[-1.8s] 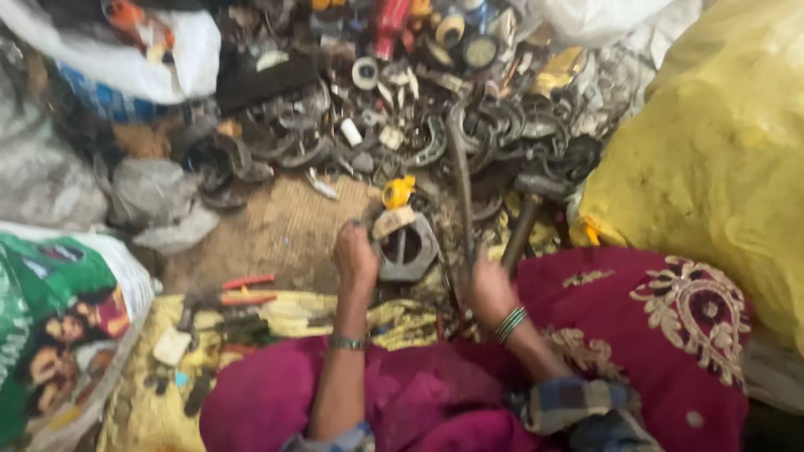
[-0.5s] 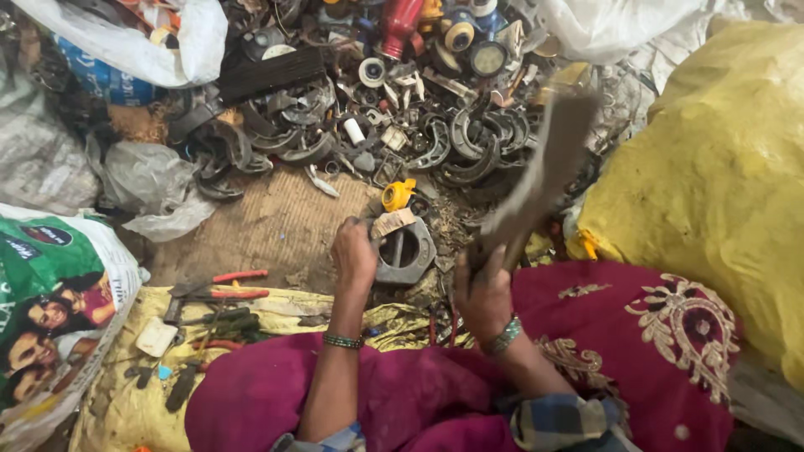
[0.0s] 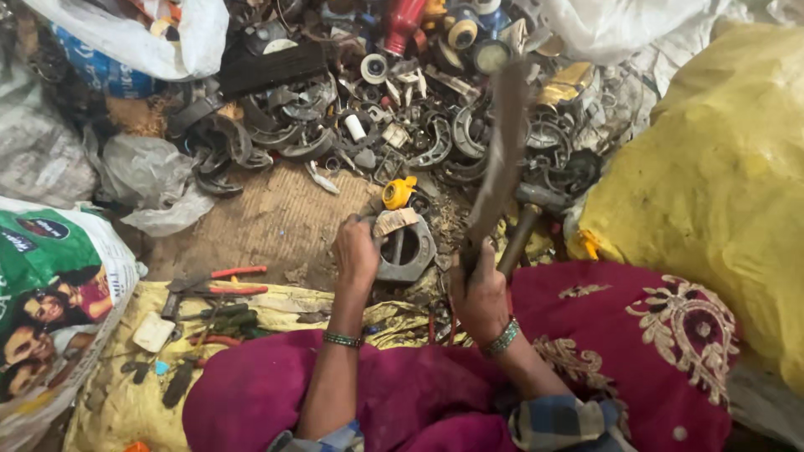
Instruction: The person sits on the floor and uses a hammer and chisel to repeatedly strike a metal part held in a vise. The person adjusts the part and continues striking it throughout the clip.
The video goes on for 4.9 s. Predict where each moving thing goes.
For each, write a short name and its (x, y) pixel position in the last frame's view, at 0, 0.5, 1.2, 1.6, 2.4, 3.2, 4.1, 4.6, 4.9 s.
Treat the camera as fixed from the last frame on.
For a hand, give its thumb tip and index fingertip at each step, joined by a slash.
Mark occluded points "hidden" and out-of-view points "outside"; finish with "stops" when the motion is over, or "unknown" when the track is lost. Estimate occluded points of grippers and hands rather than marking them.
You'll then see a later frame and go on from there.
curved metal cleaver: (498, 178) (439, 188) (440, 224) (467, 171) (403, 223) (473, 169) (439, 225) (420, 230) (476, 153)
left hand: (381, 239)/(373, 223) (378, 237)/(369, 224) (363, 231)/(364, 225) (361, 236)/(360, 230) (358, 235)/(360, 229) (361, 237)/(362, 231) (358, 233)/(359, 230) (359, 234)/(361, 229) (367, 234)/(367, 229)
right hand: (456, 267)/(472, 252) (444, 274)/(454, 257) (446, 271)/(456, 256) (451, 267)/(465, 251) (442, 282)/(444, 272) (458, 259)/(470, 246) (449, 274)/(457, 253) (444, 271)/(450, 265) (462, 254)/(474, 238)

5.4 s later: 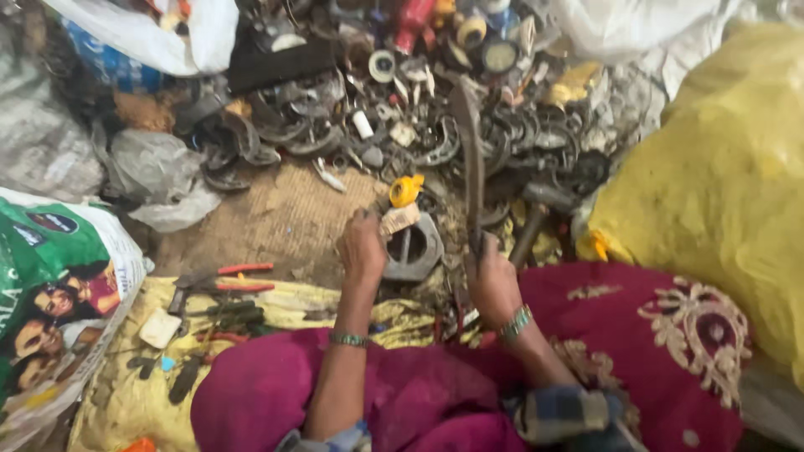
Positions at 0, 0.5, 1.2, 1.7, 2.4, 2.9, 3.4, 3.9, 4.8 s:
curved metal cleaver: (474, 178) (462, 201) (438, 213) (425, 232) (418, 232) (419, 232) (419, 231) (416, 230) (514, 234)
brake shoe with tan lining: (396, 220) (393, 219) (387, 216) (388, 226) (357, 213) (361, 213) (362, 214) (372, 220) (381, 216)
left hand: (378, 232)/(376, 224) (381, 234)/(373, 223) (375, 238)/(365, 219) (394, 236)/(378, 207) (370, 222)/(340, 191) (354, 210)/(334, 207) (350, 216)/(342, 209) (365, 218)/(364, 216) (374, 216)/(375, 217)
right hand: (470, 260)/(481, 242) (459, 267)/(471, 255) (449, 282)/(459, 271) (427, 288)/(440, 283) (421, 299)/(434, 289) (421, 298)/(435, 287) (422, 299)/(435, 284) (421, 291)/(433, 281) (438, 283)/(446, 274)

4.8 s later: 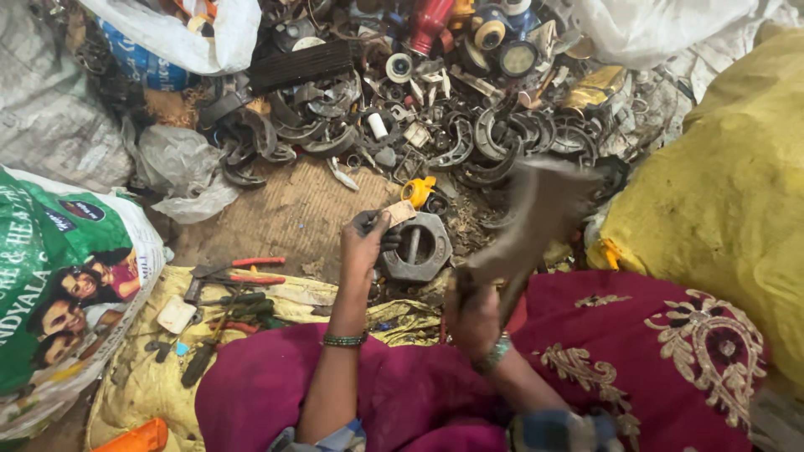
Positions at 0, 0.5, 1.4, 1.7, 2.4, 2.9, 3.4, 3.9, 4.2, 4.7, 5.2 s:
curved metal cleaver: (525, 239) (516, 239) (464, 166) (417, 223) (425, 209) (429, 217) (519, 195) (457, 208) (420, 235) (452, 234) (504, 221)
left hand: (386, 216)/(387, 217) (384, 217)/(385, 216) (388, 217)/(380, 215) (385, 215)/(375, 215) (370, 210)/(375, 213) (370, 207)/(372, 211) (381, 210)/(387, 211) stops
right hand: (446, 285)/(454, 276) (447, 283)/(457, 277) (460, 271)/(477, 252) (447, 284)/(453, 264) (442, 285)/(451, 262) (441, 295)/(450, 269) (473, 292)/(481, 273) (455, 306)/(461, 291) (447, 305)/(453, 299) (445, 300)/(451, 296) (452, 286)/(460, 275)

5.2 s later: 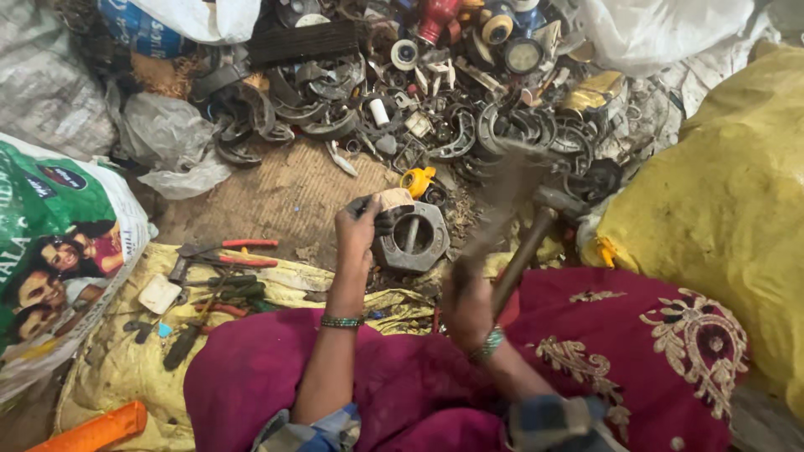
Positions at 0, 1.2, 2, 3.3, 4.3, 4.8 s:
curved metal cleaver: (500, 216) (417, 208) (464, 145) (582, 138) (497, 162) (473, 182)
right hand: (446, 278)/(454, 268) (433, 264)/(439, 258) (454, 242)/(458, 238) (466, 227)/(474, 217) (464, 272)/(467, 265) (459, 281)/(464, 275)

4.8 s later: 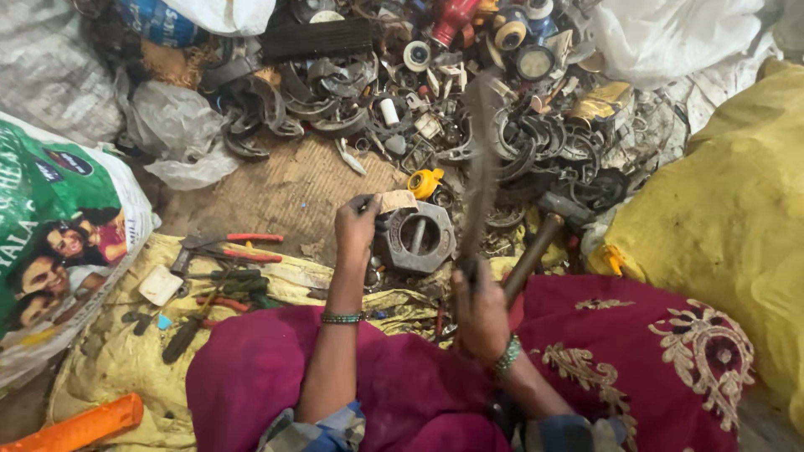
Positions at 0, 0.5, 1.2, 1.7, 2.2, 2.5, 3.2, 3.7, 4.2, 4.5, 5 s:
curved metal cleaver: (480, 186) (461, 199) (541, 203) (521, 162) (449, 212) (459, 233) (454, 234) (455, 233) (453, 233) (454, 231) (464, 181)
brake shoe with tan lining: (391, 202) (389, 204) (389, 204) (391, 207) (389, 210) (387, 208) (405, 213) (409, 215) (400, 206) (413, 209) (416, 211)
left hand: (378, 198)/(379, 200) (374, 199)/(372, 202) (377, 200)/(372, 203) (380, 202)/(372, 204) (383, 203)/(365, 193) (382, 201)/(357, 189) (407, 212)/(397, 199) (397, 225)/(401, 204) (402, 228)/(385, 203) (401, 228)/(397, 200) (400, 220)/(402, 209)
right hand: (463, 284)/(467, 278) (457, 289)/(464, 276) (455, 270)/(463, 264) (464, 255)/(473, 244) (441, 271)/(447, 271) (443, 269)/(440, 279) (435, 273)/(435, 282) (434, 274)/(434, 282) (433, 274)/(433, 281) (433, 274)/(433, 283) (454, 271)/(462, 254)

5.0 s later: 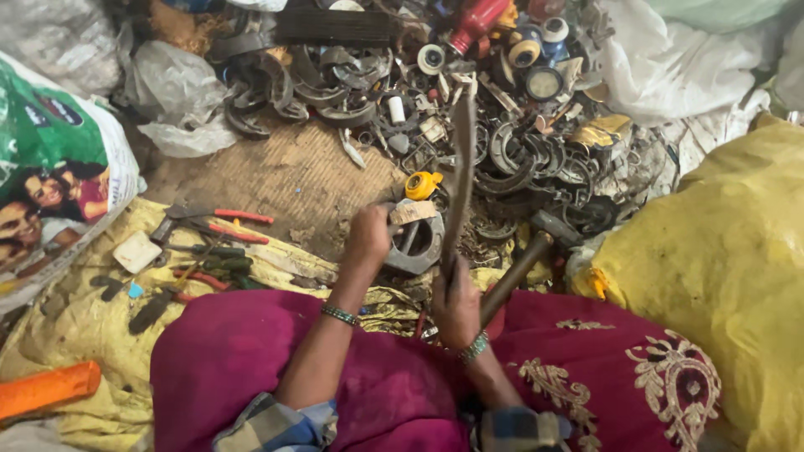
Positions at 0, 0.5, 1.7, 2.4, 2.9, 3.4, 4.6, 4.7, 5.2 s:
curved metal cleaver: (461, 188) (489, 187) (442, 242) (439, 238) (439, 239) (436, 239) (405, 212) (422, 217) (407, 197)
brake shoe with tan lining: (410, 212) (413, 211) (403, 186) (374, 200) (382, 193) (387, 199) (382, 210) stops
left hand: (393, 219)/(395, 209) (395, 212)/(397, 213) (404, 206)/(396, 176) (367, 181)/(362, 171) (374, 189)/(360, 179) (376, 192)/(371, 183) (385, 215)/(372, 203) stops
right hand: (440, 277)/(450, 261) (457, 276)/(464, 263) (420, 284)/(420, 290) (416, 286)/(416, 295) (413, 287)/(414, 293) (412, 287)/(412, 295) (415, 278)/(425, 268) (416, 276)/(425, 267) (406, 264)/(421, 247)

